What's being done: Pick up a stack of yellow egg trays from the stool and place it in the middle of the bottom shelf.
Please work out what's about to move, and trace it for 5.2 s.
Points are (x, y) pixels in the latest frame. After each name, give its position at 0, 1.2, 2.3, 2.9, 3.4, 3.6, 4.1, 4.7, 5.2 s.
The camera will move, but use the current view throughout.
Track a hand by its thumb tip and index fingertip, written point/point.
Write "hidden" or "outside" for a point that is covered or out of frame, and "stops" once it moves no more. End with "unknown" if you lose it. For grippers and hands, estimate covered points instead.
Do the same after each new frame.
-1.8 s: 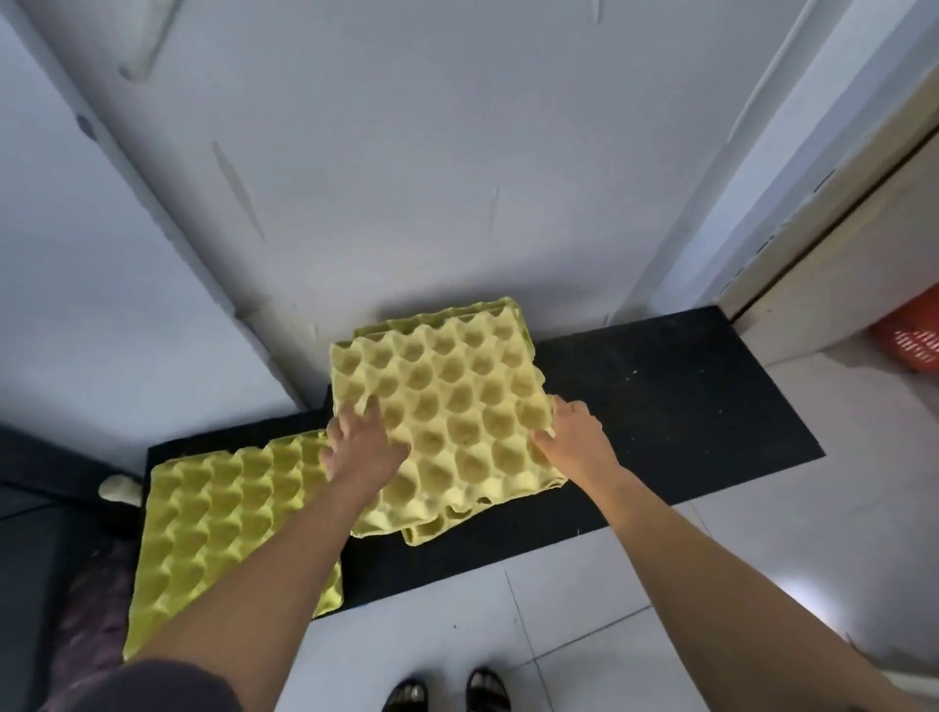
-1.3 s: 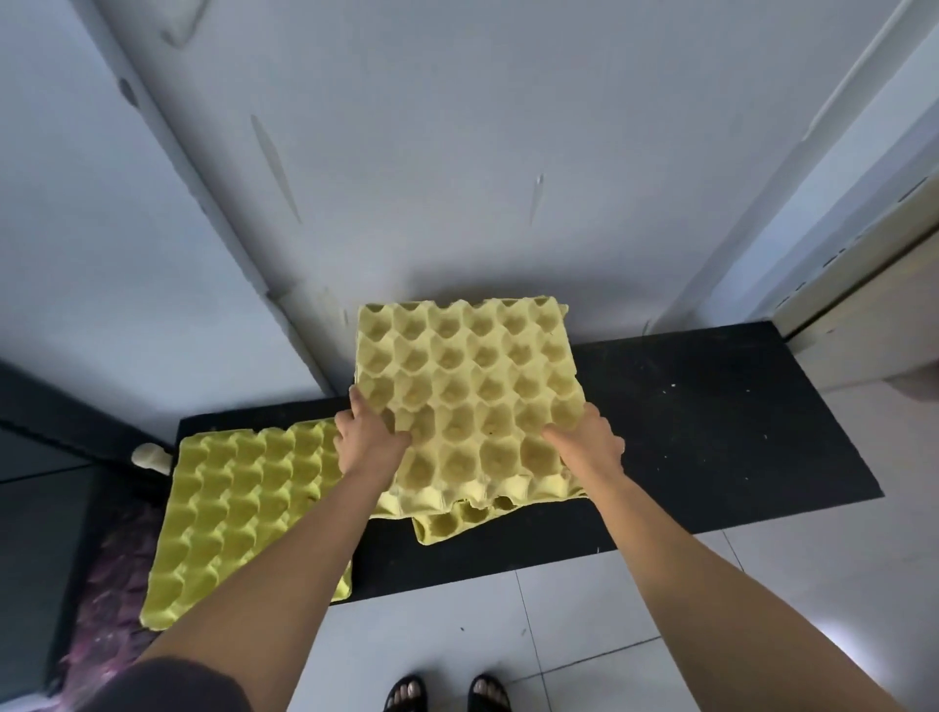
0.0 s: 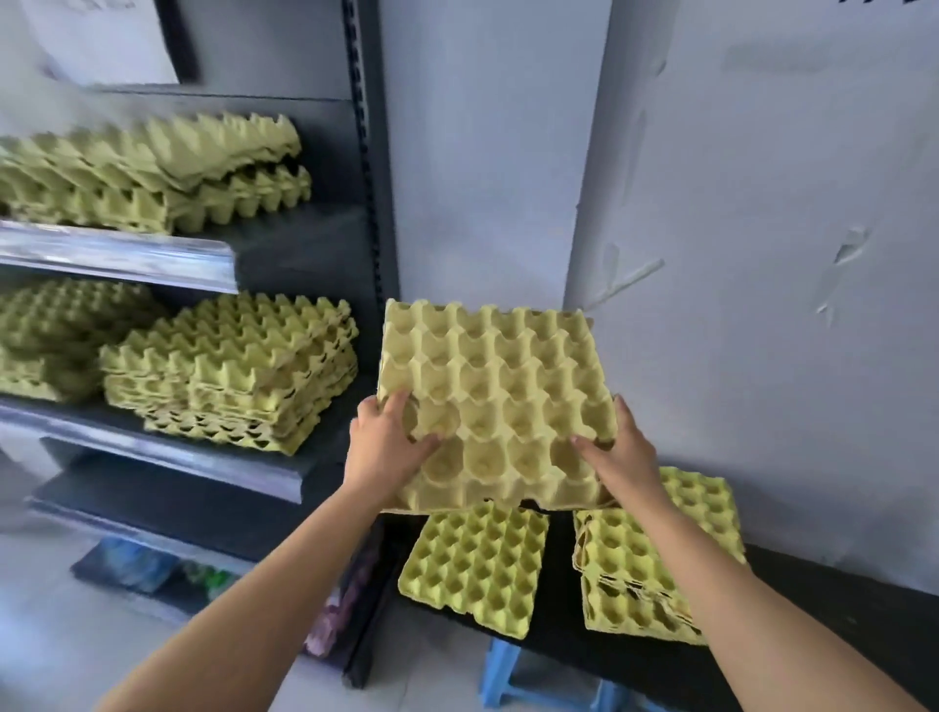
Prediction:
pale yellow egg tray stack: (494, 399) outside outside outside outside outside hidden hidden hidden
yellow egg tray stack: (660, 529) (660, 529) (660, 529) (660, 529) (660, 529) (660, 529) (660, 529) (660, 529) (660, 508)
left hand: (441, 429)/(404, 384) outside outside outside (71, 353)/(99, 346) (176, 404)/(208, 405) (465, 458)/(487, 456) (614, 515)/(626, 511) (628, 514)/(630, 497)
right hand: (568, 435)/(615, 394) outside outside outside (121, 368)/(140, 350) (221, 414)/(246, 398) (499, 496)/(516, 480) (718, 576)/(747, 561) (731, 555)/(746, 548)

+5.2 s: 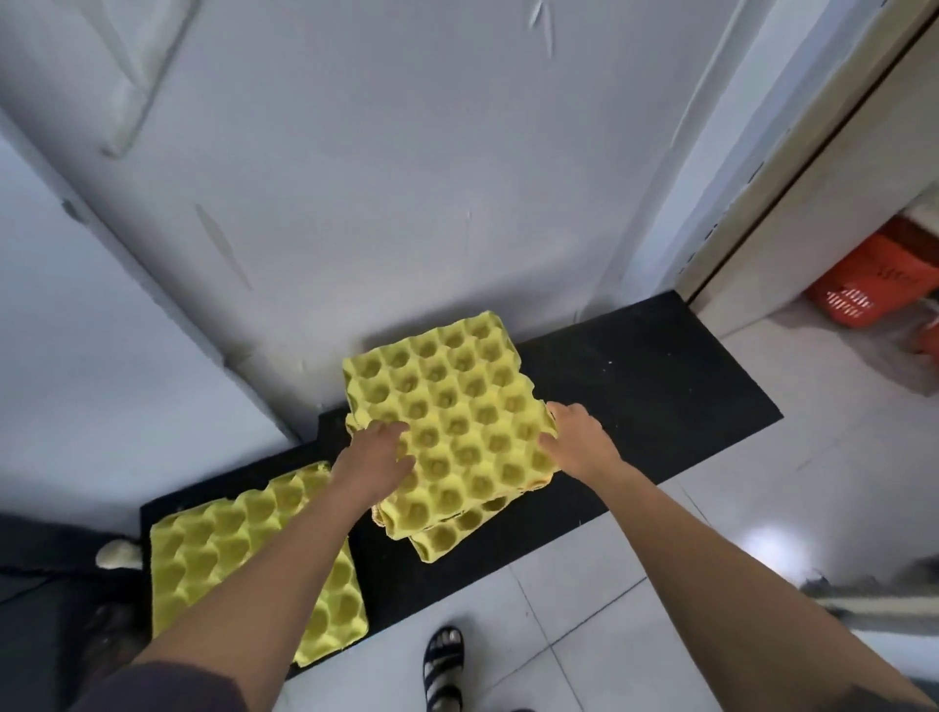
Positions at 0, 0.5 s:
left hand: (414, 456)/(407, 421) (403, 445)/(369, 445)

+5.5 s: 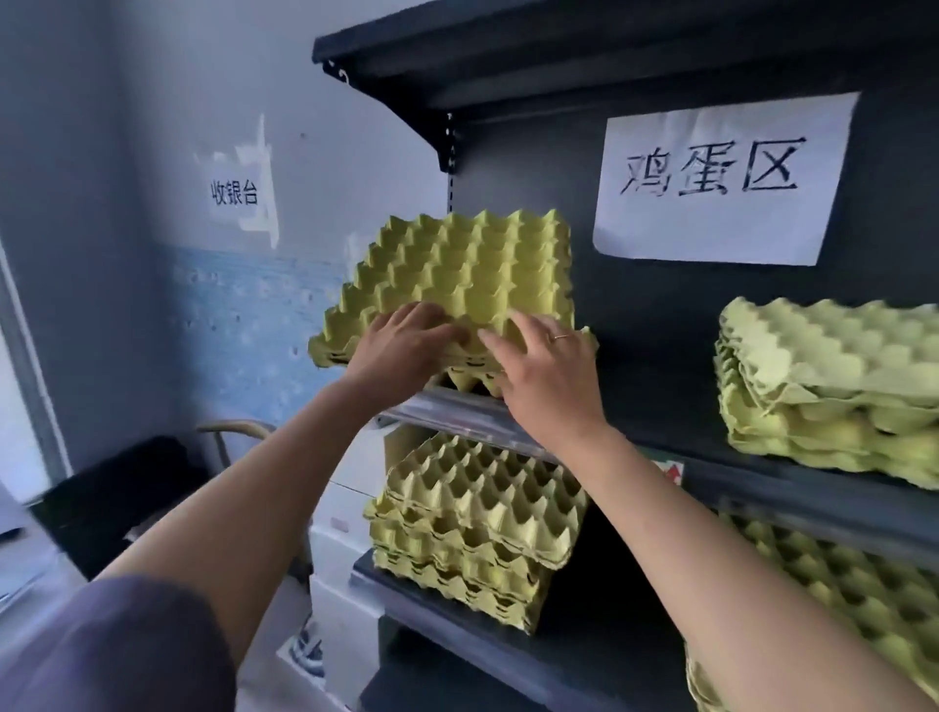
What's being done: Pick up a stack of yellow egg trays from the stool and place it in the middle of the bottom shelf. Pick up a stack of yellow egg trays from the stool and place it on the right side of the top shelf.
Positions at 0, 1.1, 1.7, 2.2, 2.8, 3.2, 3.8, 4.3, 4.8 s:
yellow egg tray stack: (458, 291) (473, 341) stops
left hand: (439, 357)/(467, 323) (683, 368)/(684, 362) outside outside outside outside outside outside outside
right hand: (507, 382)/(491, 338) (725, 374)/(724, 351) outside unknown

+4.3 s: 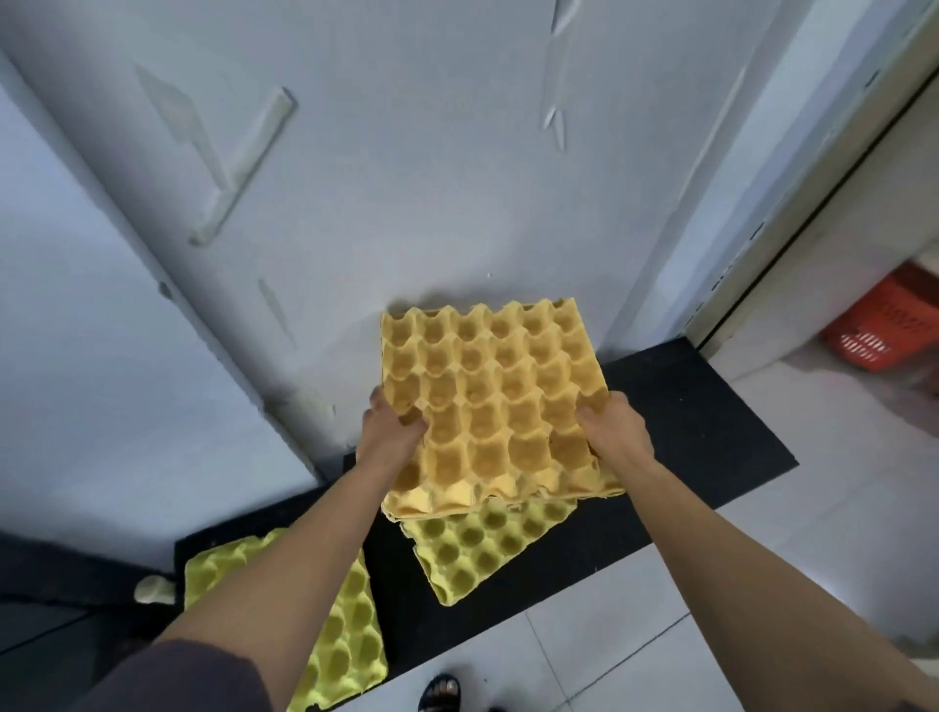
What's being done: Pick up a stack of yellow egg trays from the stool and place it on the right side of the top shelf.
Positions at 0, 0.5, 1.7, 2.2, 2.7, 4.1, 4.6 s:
orange-yellow egg tray stack: (491, 407) (391, 427) hidden hidden hidden hidden hidden
left hand: (424, 413)/(388, 389) (272, 535)/(195, 490) unknown
right hand: (582, 402)/(601, 406) (516, 503)/(541, 426) unknown

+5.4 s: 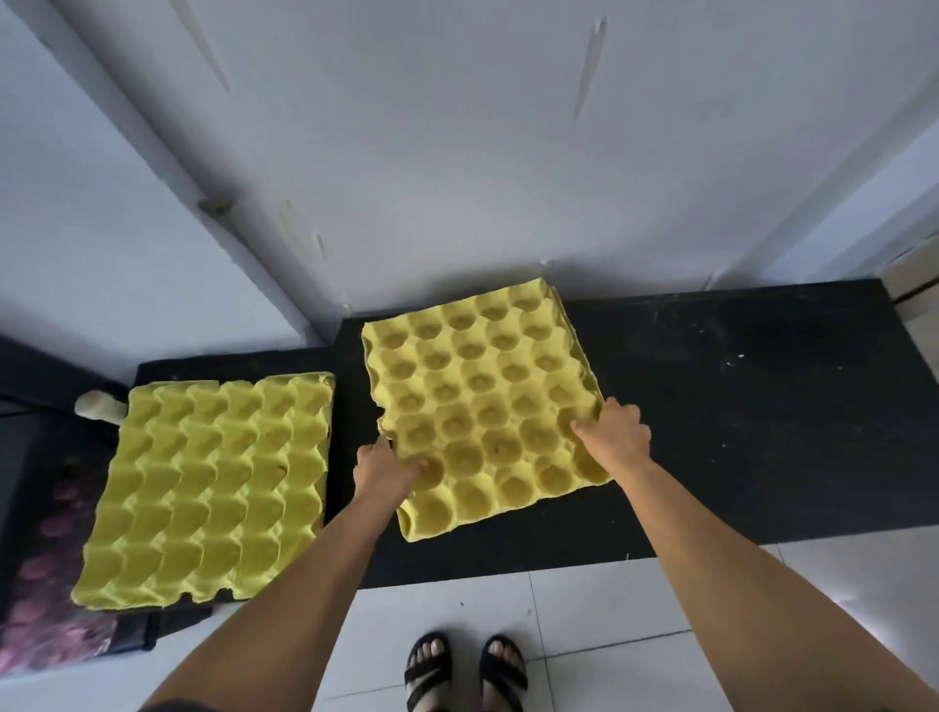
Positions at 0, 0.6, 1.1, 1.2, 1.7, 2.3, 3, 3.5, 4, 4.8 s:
yellow egg tray stack: (481, 405) (485, 406) (480, 337) (479, 302) (244, 62) hidden hidden hidden hidden hidden
left hand: (430, 461)/(400, 446) (414, 460)/(390, 439) (383, 396)/(342, 367) (361, 370)/(316, 338) outside unknown
right hand: (572, 419)/(604, 408) (579, 416)/(601, 407) (615, 366)/(637, 353) (637, 345)/(662, 332) (681, 158)/(723, 50) unknown

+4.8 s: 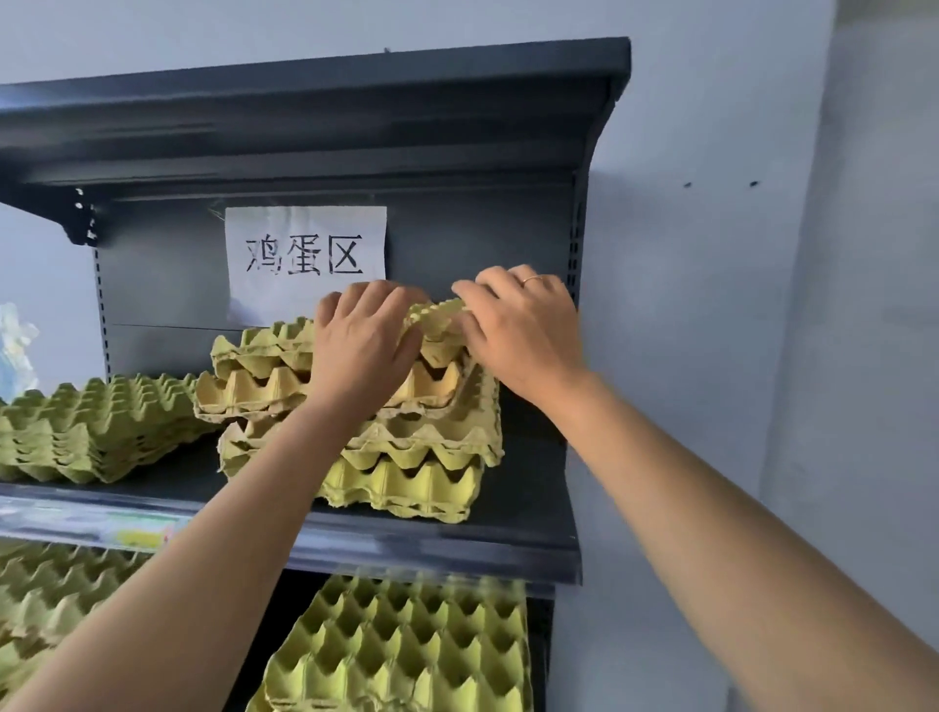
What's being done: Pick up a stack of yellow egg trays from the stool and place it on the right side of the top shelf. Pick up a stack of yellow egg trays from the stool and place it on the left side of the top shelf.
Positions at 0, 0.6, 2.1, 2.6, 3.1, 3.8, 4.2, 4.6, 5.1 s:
yellow egg tray stack: (352, 338) (457, 312) stops
light yellow egg tray stack: outside outside outside outside outside outside outside (577, 654) outside
left hand: (418, 322)/(416, 302) outside/(908, 466) outside outside outside outside/(875, 632) (849, 667)/(753, 581) outside outside
right hand: (462, 307)/(467, 296) outside outside outside outside outside outside/(925, 557) (741, 631)/(675, 506) (209, 569)/(237, 470)

